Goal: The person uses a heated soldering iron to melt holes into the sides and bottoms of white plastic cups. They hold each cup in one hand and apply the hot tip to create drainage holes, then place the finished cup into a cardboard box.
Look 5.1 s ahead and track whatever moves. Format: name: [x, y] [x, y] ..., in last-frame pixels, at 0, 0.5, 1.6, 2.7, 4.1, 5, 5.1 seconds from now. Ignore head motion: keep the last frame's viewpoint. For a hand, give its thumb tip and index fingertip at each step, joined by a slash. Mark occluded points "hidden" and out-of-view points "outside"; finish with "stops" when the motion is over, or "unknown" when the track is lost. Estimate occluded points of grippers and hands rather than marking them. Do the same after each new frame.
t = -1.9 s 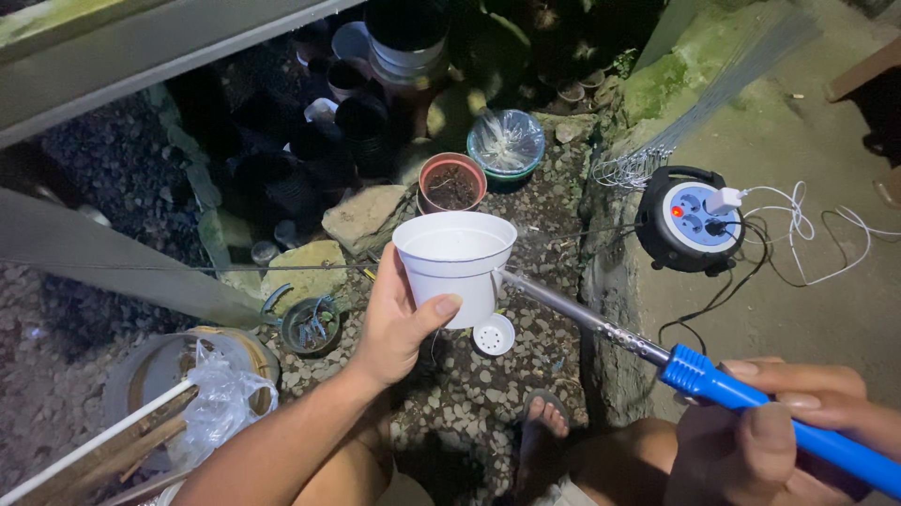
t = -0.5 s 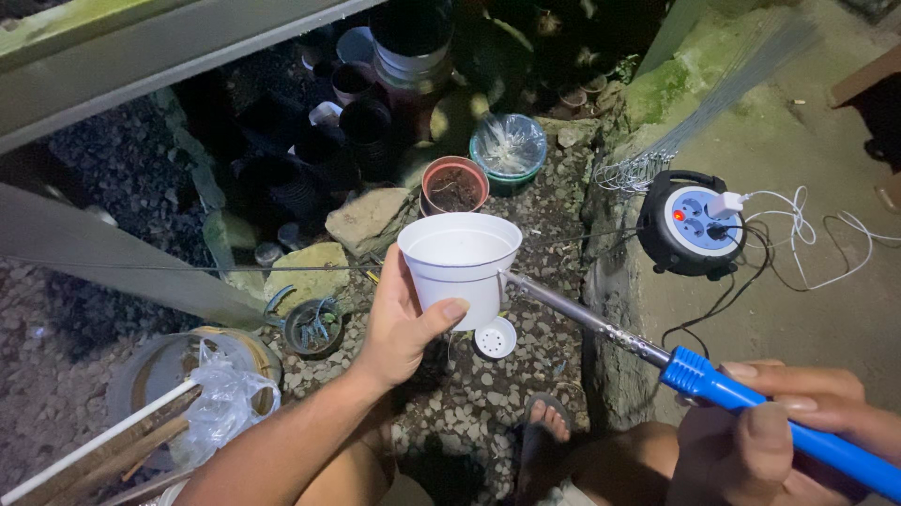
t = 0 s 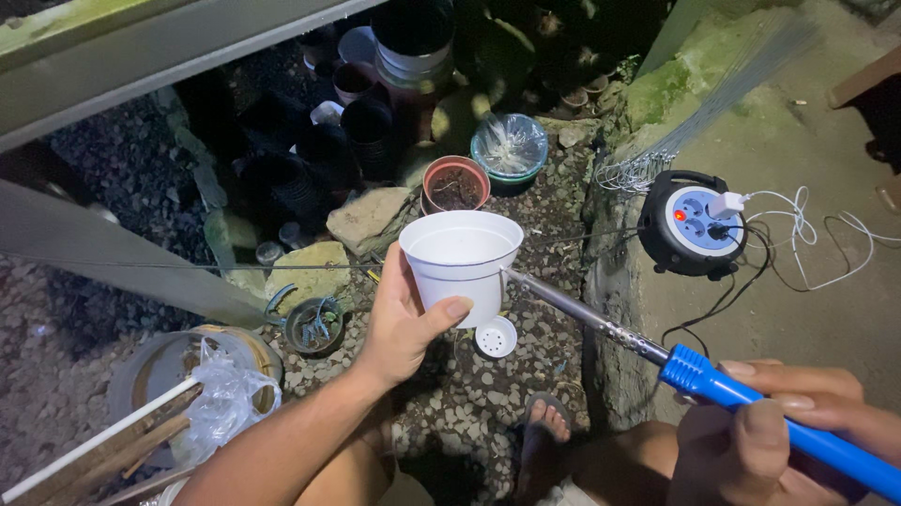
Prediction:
white plastic cup: [460, 267] [461, 267] [456, 266] [453, 263] [506, 288] [478, 257] [478, 256]
blue-handled soldering iron: [687, 370] [687, 369] [735, 362] [734, 308] [627, 355] [693, 395] [692, 393]
left hand: [463, 304]/[441, 234] [465, 304]/[440, 231] [442, 285]/[444, 231] [465, 299]/[461, 243] [464, 334]/[487, 256] [449, 293]/[460, 225] [449, 293]/[460, 225]
right hand: [758, 392]/[740, 407] [751, 394]/[747, 399] [815, 394]/[825, 389] [808, 337]/[811, 349] [679, 398]/[721, 404] [754, 412]/[759, 412] [758, 423]/[764, 425]

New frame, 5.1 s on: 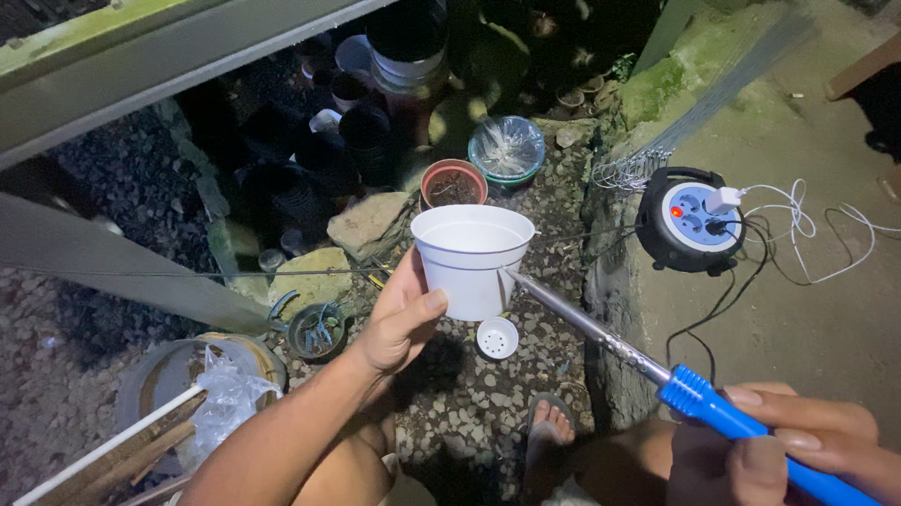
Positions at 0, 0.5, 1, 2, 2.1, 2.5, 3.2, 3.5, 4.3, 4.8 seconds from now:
white plastic cup: [472, 260] [472, 261] [471, 260] [473, 257] [474, 258] [469, 258] [459, 264] [469, 263] [252, 197] [265, 205]
blue-handled soldering iron: [687, 391] [682, 388] [682, 388] [678, 382] [679, 381] [699, 383] [813, 255] [857, 233] outside outside
left hand: [442, 297]/[453, 229] [442, 298]/[455, 230] [444, 301]/[453, 229] [449, 299]/[447, 229] [447, 298]/[451, 231] [431, 285]/[456, 231] [457, 296]/[467, 247] [441, 287]/[460, 248] [273, 211]/[218, 210] [259, 213]/[233, 212]
right hand: [753, 420]/[759, 421] [743, 410]/[754, 410] [740, 409]/[748, 408] [734, 407]/[761, 429] [741, 401]/[751, 423] [771, 404]/[753, 422] [861, 300]/[841, 292] [888, 261]/[863, 253] outside/[889, 255] [888, 272]/[886, 270]

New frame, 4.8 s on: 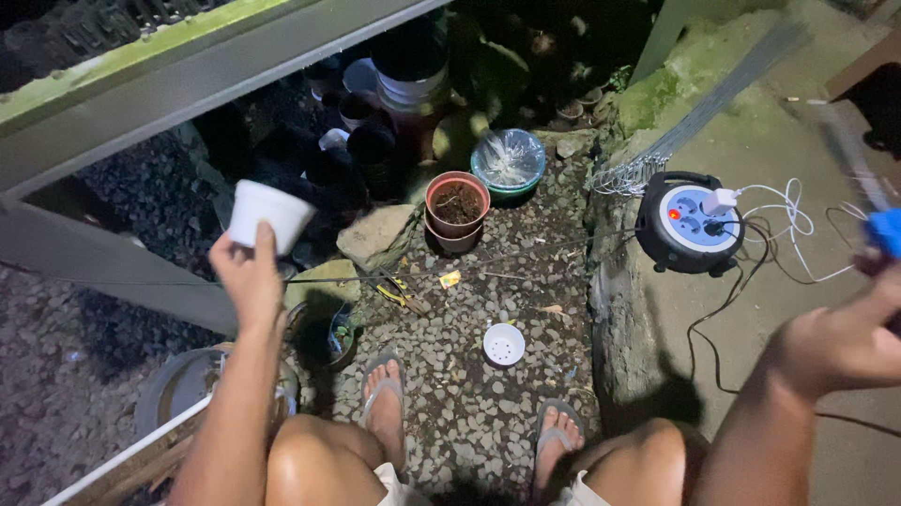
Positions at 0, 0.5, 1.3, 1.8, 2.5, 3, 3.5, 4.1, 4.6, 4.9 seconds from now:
white plastic cup: [268, 218] [451, 259] [485, 289] [481, 291] [441, 254] stops
blue-handled soldering iron: [886, 232] [697, 250] [630, 276] [611, 277] [675, 377] [654, 370] stops
left hand: [262, 226]/[237, 226] [382, 248]/[441, 239] [418, 266]/[482, 262] [418, 267]/[482, 265] [377, 263]/[455, 244] [382, 270]/[457, 239] [384, 270]/[456, 239] [389, 272]/[457, 242] [389, 276]/[445, 235] [390, 276]/[448, 237]
right hand: [874, 265]/[873, 263] [758, 261]/[750, 271] [695, 278]/[683, 278] [668, 277]/[662, 268] [734, 390]/[753, 409] [715, 397]/[751, 407] [717, 396]/[749, 409] [712, 397]/[744, 411] stops

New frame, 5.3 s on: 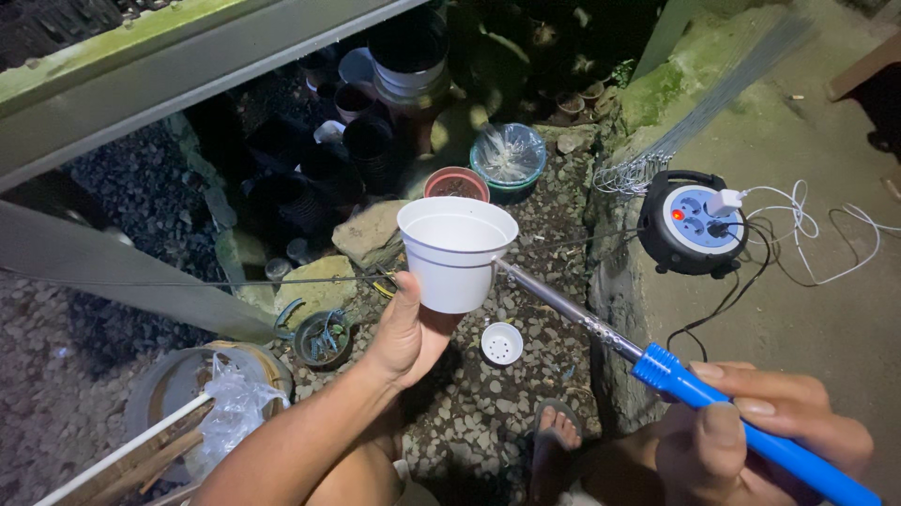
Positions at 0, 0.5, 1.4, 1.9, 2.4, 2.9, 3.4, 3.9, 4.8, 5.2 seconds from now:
white plastic cup: [455, 254] [448, 250] [307, 210] [158, 398] outside outside [232, 492] stops
blue-handled soldering iron: [659, 367] [705, 368] [652, 216] [609, 198] [561, 193] [611, 225] [560, 194] [417, 85] [431, 73] [431, 80]
left hand: [398, 278]/[457, 239] [381, 256]/[456, 231] [321, 242]/[303, 219] [213, 419]/[164, 395] outside [267, 496]/outside [196, 378]/[137, 366] [409, 269]/[395, 252] [422, 280]/[409, 263] [426, 283]/[414, 266]
right hand: [729, 397]/[757, 408] [775, 398]/[798, 402] [701, 221]/[686, 221] [637, 210]/[625, 212] [622, 230]/[611, 230] [649, 232]/[638, 231] [593, 198]/[595, 188] [424, 95]/[433, 76] [440, 90]/[449, 75] [447, 78]/[449, 76]

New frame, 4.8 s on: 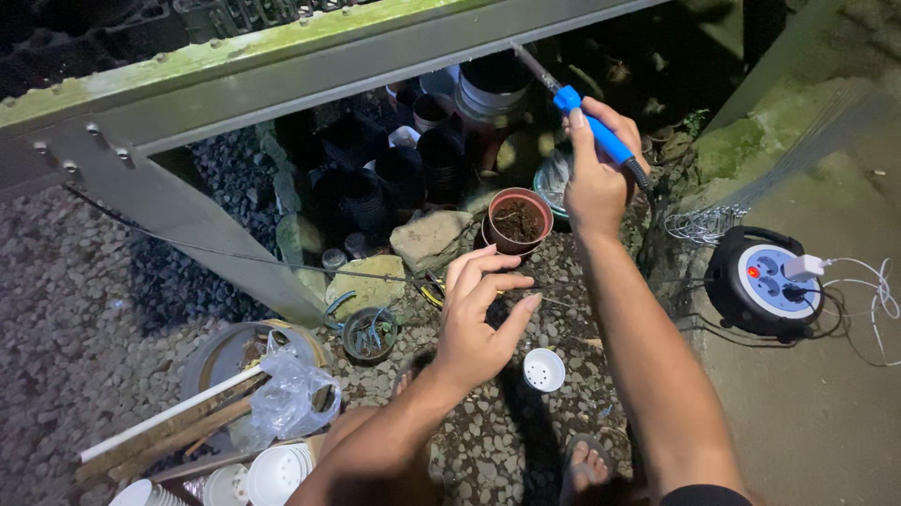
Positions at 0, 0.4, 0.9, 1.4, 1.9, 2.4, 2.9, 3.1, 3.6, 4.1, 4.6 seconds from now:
white plastic cup: [543, 370] [543, 370] [543, 370] [543, 370] [543, 370] [543, 370] [549, 367] [549, 369] [638, 326] [682, 315] [600, 290]
blue-handled soldering iron: [569, 101] [551, 106] [552, 116] [559, 106] [706, 246] [774, 278] [781, 293] [777, 289] [758, 273] [768, 261] [894, 379]
left hand: [533, 302]/[525, 284] [537, 306]/[529, 287] [536, 306]/[528, 289] [539, 308]/[531, 290] [561, 357]/[557, 337] [525, 370]/[514, 365] [550, 363]/[536, 354] [547, 361]/[535, 355] [619, 306]/[624, 308] [709, 377]/[665, 287] [599, 310]/[585, 262]
right hand: [575, 119]/[585, 106] [570, 107]/[568, 105] [565, 129]/[575, 120] [560, 131]/[573, 111] [771, 249]/[733, 253] [819, 310]/[795, 290] [831, 324]/[815, 306] [824, 321]/[808, 306] [778, 303]/[783, 288] [785, 293]/[789, 277] outside

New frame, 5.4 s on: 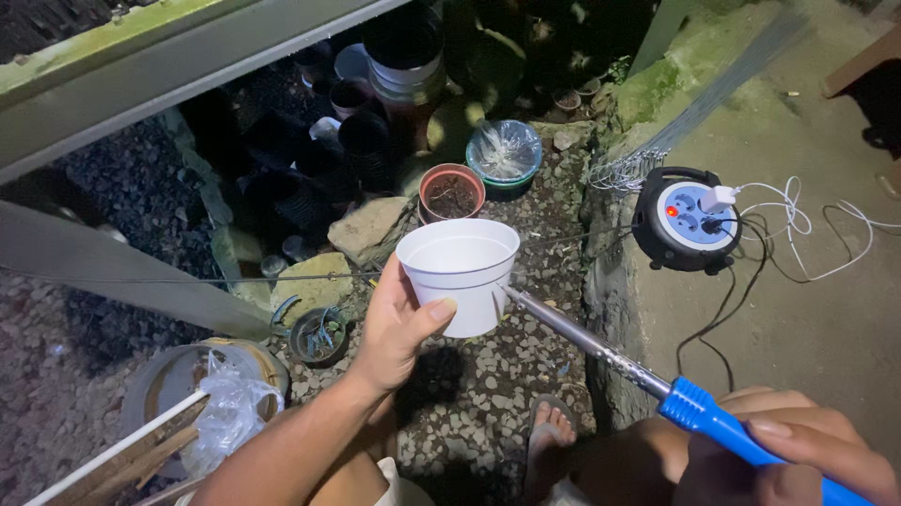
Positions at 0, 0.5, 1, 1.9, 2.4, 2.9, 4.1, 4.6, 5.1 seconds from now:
white plastic cup: [459, 275] [459, 278] [461, 278] [463, 275] [462, 274] [464, 277] [459, 268] [497, 285] [499, 291]
blue-handled soldering iron: [688, 405] [682, 404] [682, 402] [679, 401] [675, 397] [689, 402] [722, 307] [717, 322] [604, 363]
left hand: [449, 303]/[439, 240] [447, 307]/[442, 240] [452, 306]/[444, 240] [454, 308]/[442, 239] [455, 312]/[440, 239] [451, 311]/[445, 239] [456, 303]/[463, 250] [462, 341]/[474, 251] [446, 336]/[483, 278]
right hand: [766, 437]/[763, 415] [756, 431]/[760, 416] [743, 431]/[755, 411] [768, 434]/[755, 417] [766, 426]/[757, 410] [729, 430]/[758, 421] [806, 357]/[785, 344] [804, 377]/[779, 359] [664, 429]/[672, 387]

